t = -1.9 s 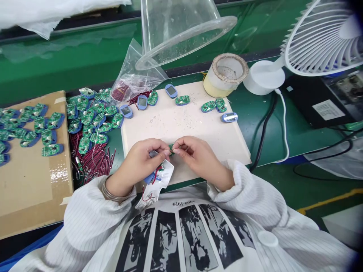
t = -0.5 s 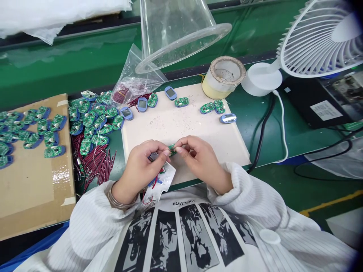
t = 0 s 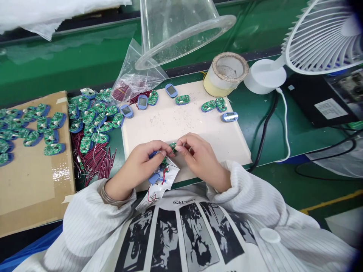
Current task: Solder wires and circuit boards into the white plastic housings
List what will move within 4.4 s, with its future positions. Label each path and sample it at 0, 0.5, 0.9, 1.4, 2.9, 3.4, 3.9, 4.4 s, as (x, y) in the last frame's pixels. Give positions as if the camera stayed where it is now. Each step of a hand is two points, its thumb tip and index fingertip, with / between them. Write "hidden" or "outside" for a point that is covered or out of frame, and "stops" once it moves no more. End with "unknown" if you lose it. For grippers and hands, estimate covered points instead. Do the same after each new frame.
right hand: (177, 147)/(177, 150) (177, 146)/(176, 149) (175, 152)/(174, 155) (179, 149)/(176, 154) (176, 165)/(179, 166) (180, 154)/(180, 156) (179, 154)/(179, 157) (179, 150)/(178, 152)

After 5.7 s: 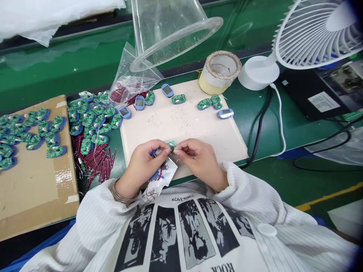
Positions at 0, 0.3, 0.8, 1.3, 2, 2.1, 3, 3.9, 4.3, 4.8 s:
right hand: (176, 151)/(175, 152) (177, 151)/(177, 152) (178, 151)/(177, 153) (176, 156)/(175, 150) (176, 150)/(178, 148) (175, 155)/(177, 156) (178, 153)/(178, 152) (180, 152)/(179, 153) (179, 154)/(177, 156) (181, 158)/(177, 159)

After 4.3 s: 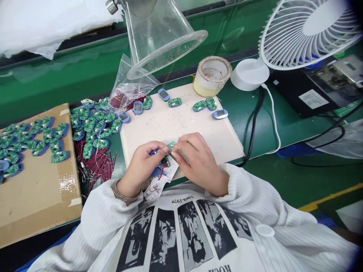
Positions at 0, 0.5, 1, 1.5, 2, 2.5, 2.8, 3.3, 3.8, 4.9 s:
right hand: (175, 154)/(173, 156) (178, 158)/(174, 159) (176, 150)/(176, 152) (179, 151)/(177, 153) (175, 151)/(177, 151) (177, 152)/(176, 149) (179, 150)/(179, 146) (179, 149)/(178, 150) (176, 149)/(178, 150) (180, 149)/(181, 151)

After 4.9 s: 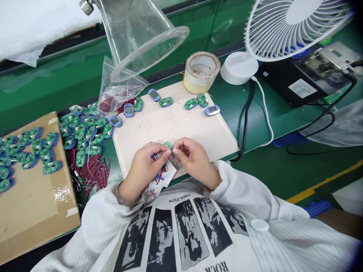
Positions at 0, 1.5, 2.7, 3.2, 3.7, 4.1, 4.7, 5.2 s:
white plastic housing with wires: (162, 178) (163, 177) hidden (148, 176) (160, 167) (161, 169) (165, 164) (165, 164)
black soldering iron: hidden hidden outside (312, 113) (228, 146) (179, 149) (179, 146) (221, 149)
right hand: (173, 149)/(174, 152) (174, 148)/(173, 151) outside unknown

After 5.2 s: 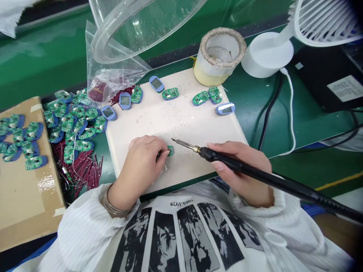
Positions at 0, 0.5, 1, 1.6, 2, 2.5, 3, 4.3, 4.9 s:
black soldering iron: (238, 165) (233, 179) (228, 176) (224, 179) (231, 181) (229, 176) (228, 175) (232, 174) (235, 174)
right hand: (212, 160)/(209, 151) (211, 171)/(212, 171) (206, 168)/(205, 168) (203, 170)/(203, 172) (210, 169)/(210, 171) (207, 167)/(207, 167) (208, 166)/(208, 168) (213, 166)/(213, 167) (214, 166)/(214, 167)

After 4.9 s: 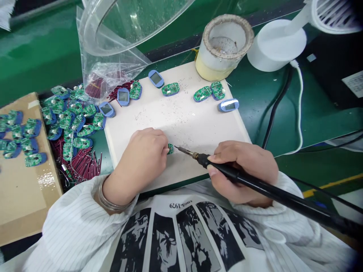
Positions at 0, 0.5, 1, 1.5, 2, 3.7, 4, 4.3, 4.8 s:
small green circuit board: (170, 149) (170, 149) (170, 149) (171, 148) (171, 148) (171, 148) (164, 152) (162, 153) (152, 154)
black soldering iron: (237, 175) (236, 173) (234, 171) (232, 171) (232, 172) (247, 163) (199, 154) (180, 159) (176, 161)
left hand: (165, 148)/(165, 153) (164, 147)/(163, 154) (164, 145)/(162, 152) (164, 146)/(164, 152) (163, 145)/(164, 151) (167, 146)/(164, 153) (156, 143)/(155, 134) (135, 176)/(136, 156) (138, 189)/(136, 184)
right hand: (215, 167)/(215, 168) (211, 164)/(211, 165) (210, 164)/(210, 164) (207, 163)/(208, 163) (207, 164)/(208, 164) (217, 153)/(208, 146) (187, 152)/(176, 148) (168, 160)/(159, 155) (162, 158)/(153, 156)

